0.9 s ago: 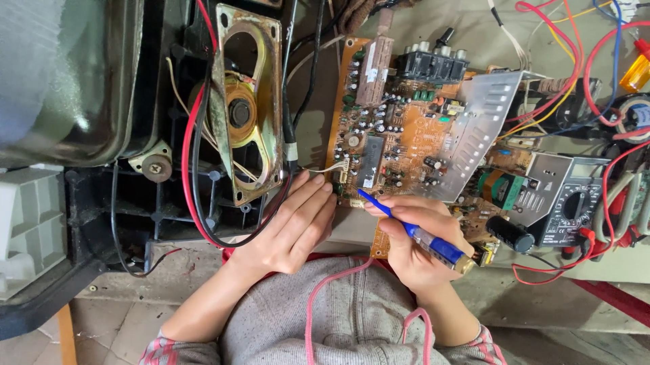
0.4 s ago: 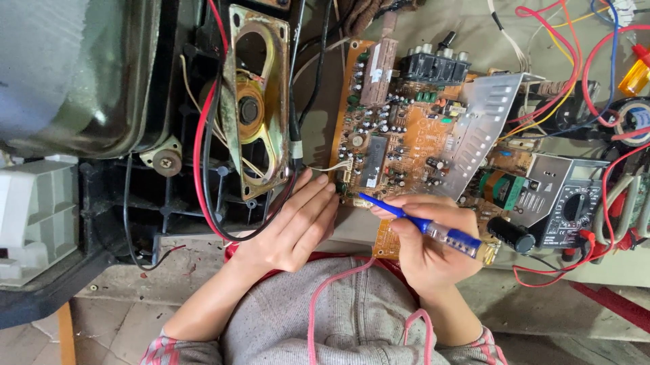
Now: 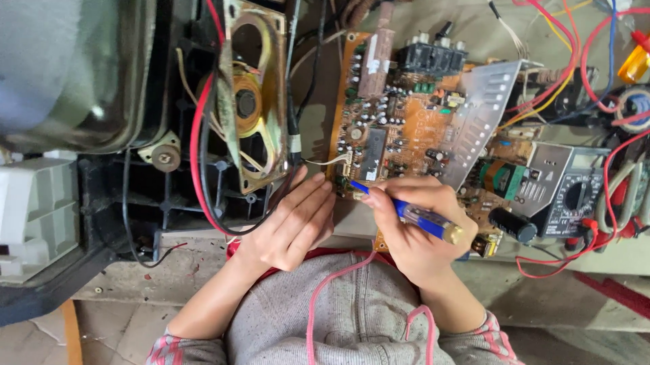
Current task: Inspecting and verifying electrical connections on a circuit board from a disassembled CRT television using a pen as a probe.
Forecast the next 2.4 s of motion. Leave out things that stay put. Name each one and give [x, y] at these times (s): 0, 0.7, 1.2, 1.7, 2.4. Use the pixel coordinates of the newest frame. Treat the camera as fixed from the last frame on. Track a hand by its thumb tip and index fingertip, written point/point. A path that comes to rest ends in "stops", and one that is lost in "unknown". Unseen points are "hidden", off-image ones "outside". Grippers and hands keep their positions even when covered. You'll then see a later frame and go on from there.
blue pen with gold cap: [408, 212] [396, 181] [422, 175] [416, 177] [409, 220]
left hand: [328, 204]/[333, 193] [331, 200]/[344, 190] [334, 197]/[347, 184] [321, 195]/[338, 185] [325, 199]/[338, 185]
right hand: [372, 191]/[390, 195] [359, 178]/[393, 187] [387, 164]/[411, 184] [381, 164]/[409, 181] [374, 202]/[398, 202]

